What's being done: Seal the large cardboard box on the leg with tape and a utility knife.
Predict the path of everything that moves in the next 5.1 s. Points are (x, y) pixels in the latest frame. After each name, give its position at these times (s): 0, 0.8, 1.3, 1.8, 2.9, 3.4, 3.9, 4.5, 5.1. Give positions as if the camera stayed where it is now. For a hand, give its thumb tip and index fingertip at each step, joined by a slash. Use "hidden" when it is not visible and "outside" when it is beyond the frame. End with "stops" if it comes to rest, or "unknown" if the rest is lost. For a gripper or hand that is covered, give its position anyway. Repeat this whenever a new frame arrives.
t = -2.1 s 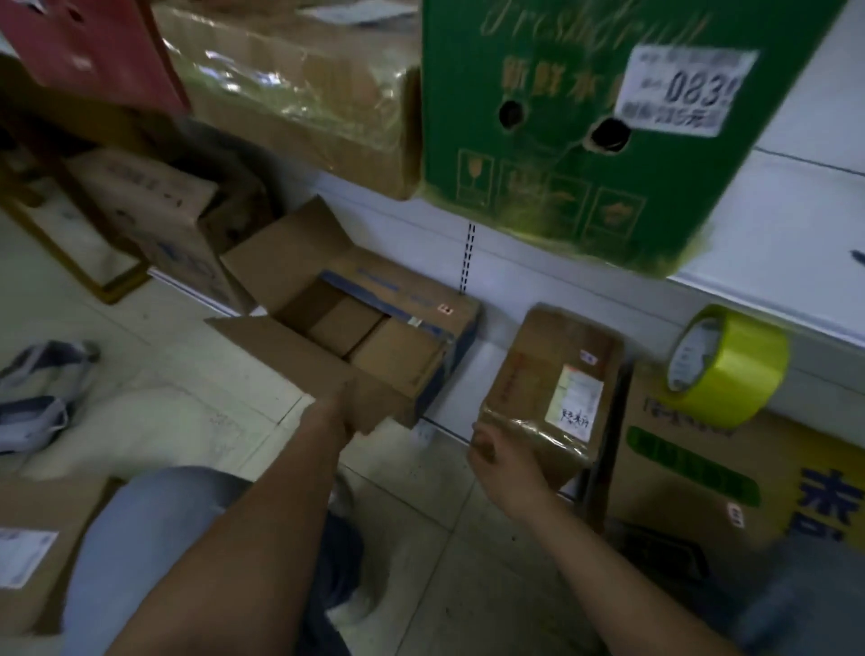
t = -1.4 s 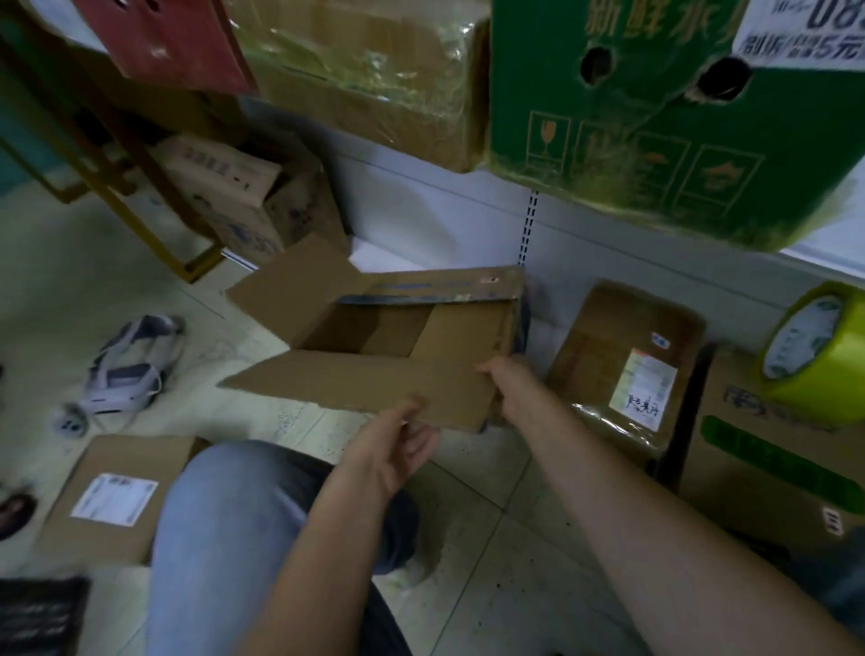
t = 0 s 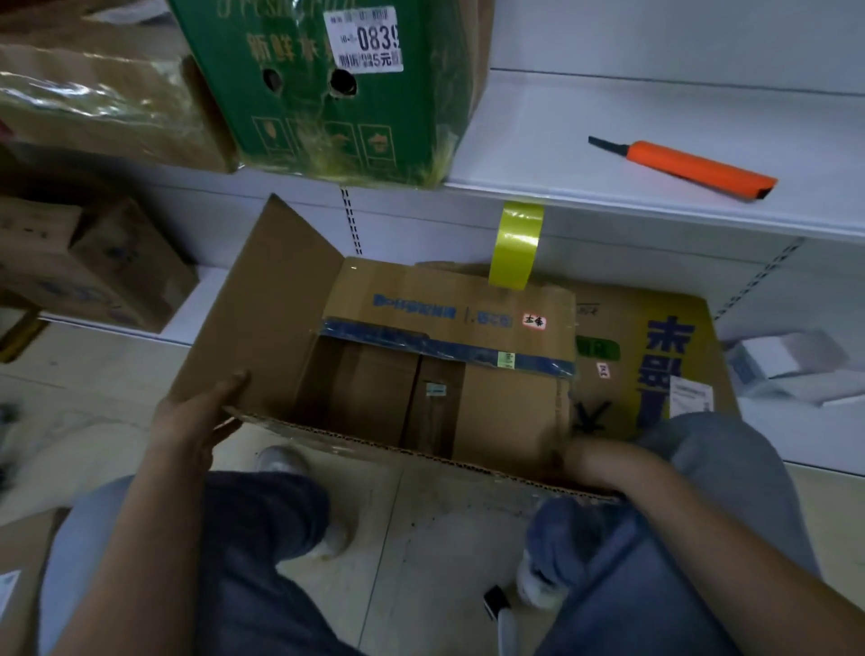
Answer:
cardboard box with blue stripe: (412, 372) (441, 462) (424, 469) (406, 511) (445, 538) (438, 538) (394, 473) (393, 452) (401, 493)
left hand: (245, 371)/(223, 371) (267, 517)/(251, 534) (251, 537)/(232, 570) (203, 584)/(194, 589) outside/(374, 654) (207, 514)/(241, 500) (172, 432)/(210, 429) (393, 438)/(380, 408) (338, 500)/(328, 510)
right hand: (554, 462)/(559, 466) (533, 467)/(542, 414) (531, 408)/(555, 377) (517, 354)/(530, 352) (581, 329)/(567, 349) (614, 360)/(588, 374) (531, 411)/(532, 401) (489, 458)/(463, 405) (463, 430)/(469, 430)

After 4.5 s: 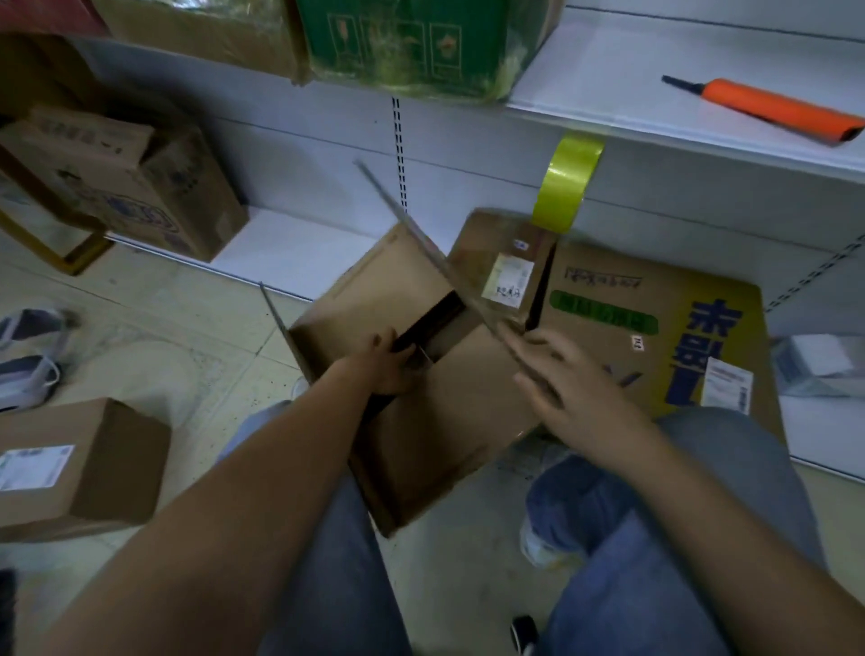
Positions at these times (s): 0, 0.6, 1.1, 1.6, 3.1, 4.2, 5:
cardboard box with blue stripe: (419, 372) (419, 419) (403, 419) (414, 405) (410, 371) (413, 344) (421, 316)
left hand: (419, 369)/(409, 342) (358, 424)/(348, 435) (345, 443)/(341, 440) (358, 501)/(365, 507) (274, 428)/(285, 433) (386, 424)/(366, 372) (385, 348)/(314, 341)
right hand: (516, 373)/(497, 319) (493, 349)/(498, 353) (483, 372)/(486, 369) (512, 372)/(514, 372) (539, 368)/(537, 319) (501, 367)/(548, 299) (460, 349)/(494, 297)

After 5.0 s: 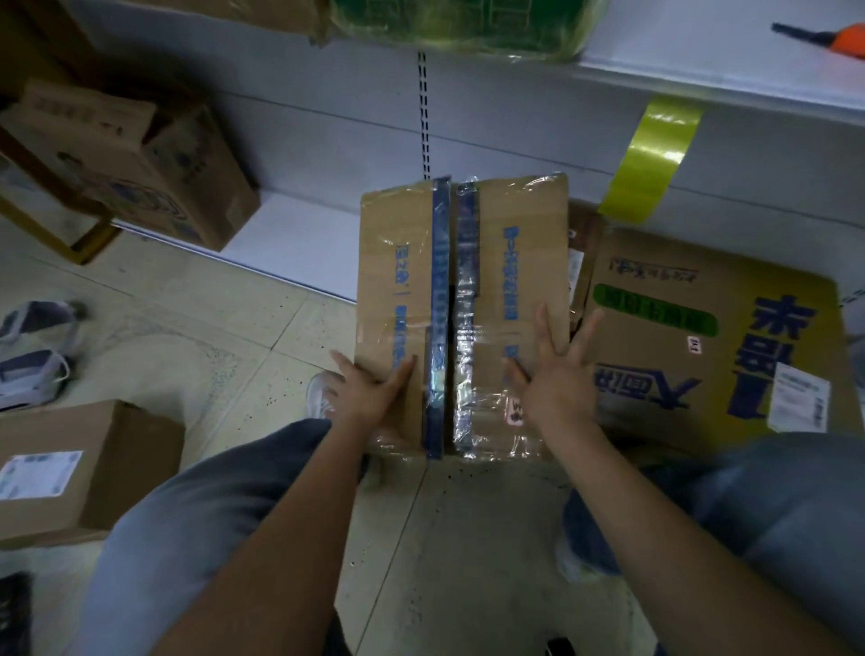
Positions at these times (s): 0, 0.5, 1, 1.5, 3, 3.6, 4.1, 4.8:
cardboard box with blue stripe: (459, 322) (532, 335) (769, 346) (782, 340) (830, 339) (830, 339) (735, 344) (677, 479)
yellow tape roll: (651, 160) (651, 160) (651, 160) (651, 160) (747, 204) outside outside (788, 491)
left hand: (416, 357)/(335, 346) (488, 340)/(396, 333) (703, 352)/(637, 300) (736, 370)/(691, 314) outside outside (730, 291)/(639, 274) (678, 407)/(637, 387)
right hand: (502, 358)/(543, 300) (596, 354)/(662, 313) (821, 376)/outside (747, 348)/(791, 320) outside/(818, 47) outside outside outside/(861, 475)

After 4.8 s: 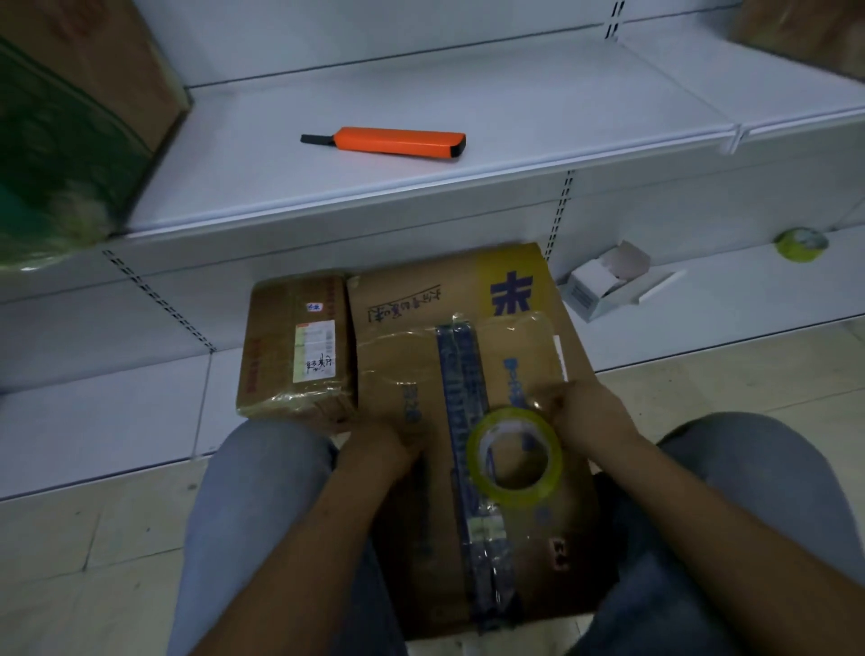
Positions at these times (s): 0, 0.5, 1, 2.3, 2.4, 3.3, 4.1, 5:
cardboard box with blue stripe: (480, 473) (478, 471) (478, 471) (478, 471) (478, 471) (480, 406) (473, 367) (473, 362)
yellow tape roll: (515, 457) (491, 392) (466, 369) (469, 399) (467, 421) (469, 328) (460, 393) (456, 427)
left hand: (421, 435)/(397, 429) (490, 401)/(486, 408) (473, 351)/(481, 357) (472, 364)/(493, 390) (476, 381)/(490, 406) (470, 303)/(477, 315) (472, 346)/(468, 372) (471, 364)/(475, 404)
right hand: (557, 404)/(554, 412) (506, 323)/(495, 339) (453, 315)/(449, 317) (440, 330)/(447, 333) (438, 327)/(451, 334) (444, 282)/(454, 279) (493, 286)/(457, 260) (485, 372)/(460, 322)

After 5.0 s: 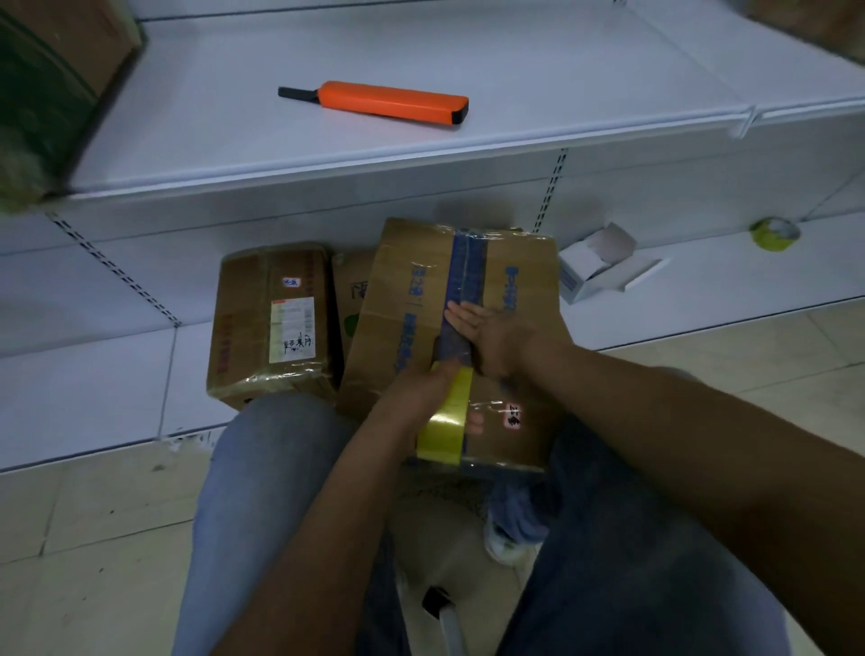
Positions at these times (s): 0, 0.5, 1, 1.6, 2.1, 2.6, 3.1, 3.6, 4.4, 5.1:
cardboard box with blue stripe: (459, 345) (452, 335) (452, 302) (464, 299) (455, 319) stops
yellow tape roll: (445, 415) (418, 521) (439, 447) (466, 439) (459, 447) (459, 457) (460, 475) (453, 514) (407, 501) (415, 493)
orange utility knife: (383, 103) (383, 103) (383, 103) (383, 103) (376, 121) (469, 357) (471, 416) (523, 443) (514, 449) (447, 387)
left hand: (463, 350)/(465, 391) (437, 460)/(427, 482) (449, 405)/(440, 426) (478, 419)/(464, 418) (473, 425)/(450, 402) (470, 421)/(464, 408) (465, 434)/(464, 434) (465, 459)/(470, 463) (411, 442)/(407, 454) (418, 446)/(423, 448)
right hand: (473, 356)/(448, 304) (485, 324)/(444, 290) (480, 297)/(439, 265) (449, 371)/(436, 345) (400, 128)/(408, 102) (467, 378)/(486, 336) (473, 424)/(481, 406) (512, 441)/(523, 419) (507, 472)/(525, 467) (441, 408)/(459, 372)

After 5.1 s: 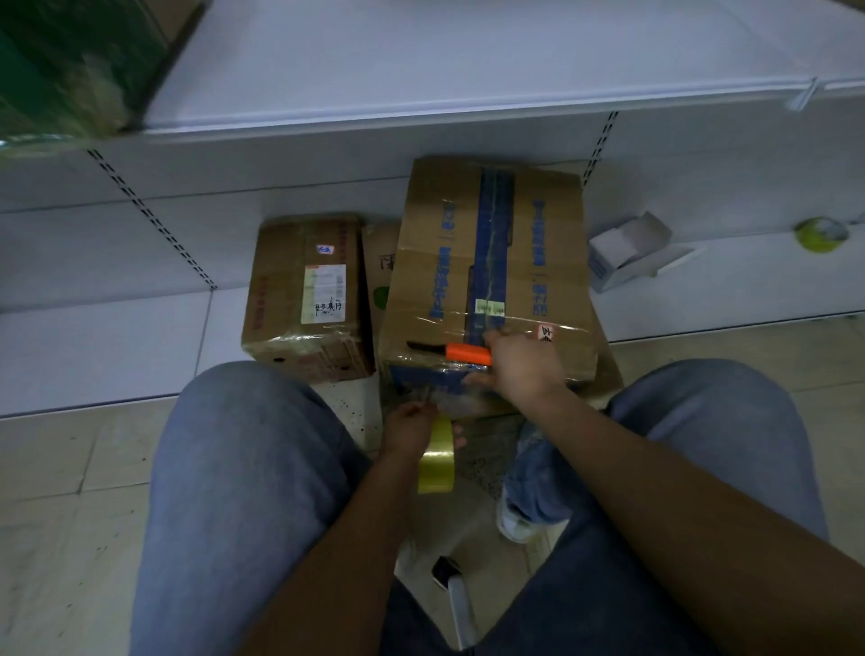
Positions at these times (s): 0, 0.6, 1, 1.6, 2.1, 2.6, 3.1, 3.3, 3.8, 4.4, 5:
cardboard box with blue stripe: (492, 277) (492, 277) (492, 277) (492, 277) (492, 277) (492, 277) (497, 277) (495, 274) (373, 282) (198, 351) outside
yellow tape roll: (435, 454) (418, 387) (351, 195) (322, 187) (362, 227) (365, 224) (359, 203) (359, 203) (359, 203) (359, 203) hidden
orange utility knife: (473, 354) (477, 325) (453, 21) (469, 50) (469, 50) (469, 50) (469, 50) (469, 50) (469, 50) (469, 50) hidden
left hand: (441, 409)/(446, 412) (417, 335)/(428, 339) (352, 124)/(359, 114) (328, 107)/(335, 108) (357, 137)/(364, 175) (331, 84)/(369, 164) (378, 353)/(385, 367) (418, 332)/(397, 332) (319, 371)/(286, 357) (115, 421)/(71, 442) outside
right hand: (466, 374)/(486, 341) (465, 343)/(482, 334) (459, 40)/outside (311, 71)/(314, 74) (347, 92)/(354, 89) (358, 74)/(377, 30) (558, 326)/(590, 336) (548, 323)/(571, 334) (469, 341)/(470, 332) (327, 384)/(332, 378) (64, 301)/(59, 291)

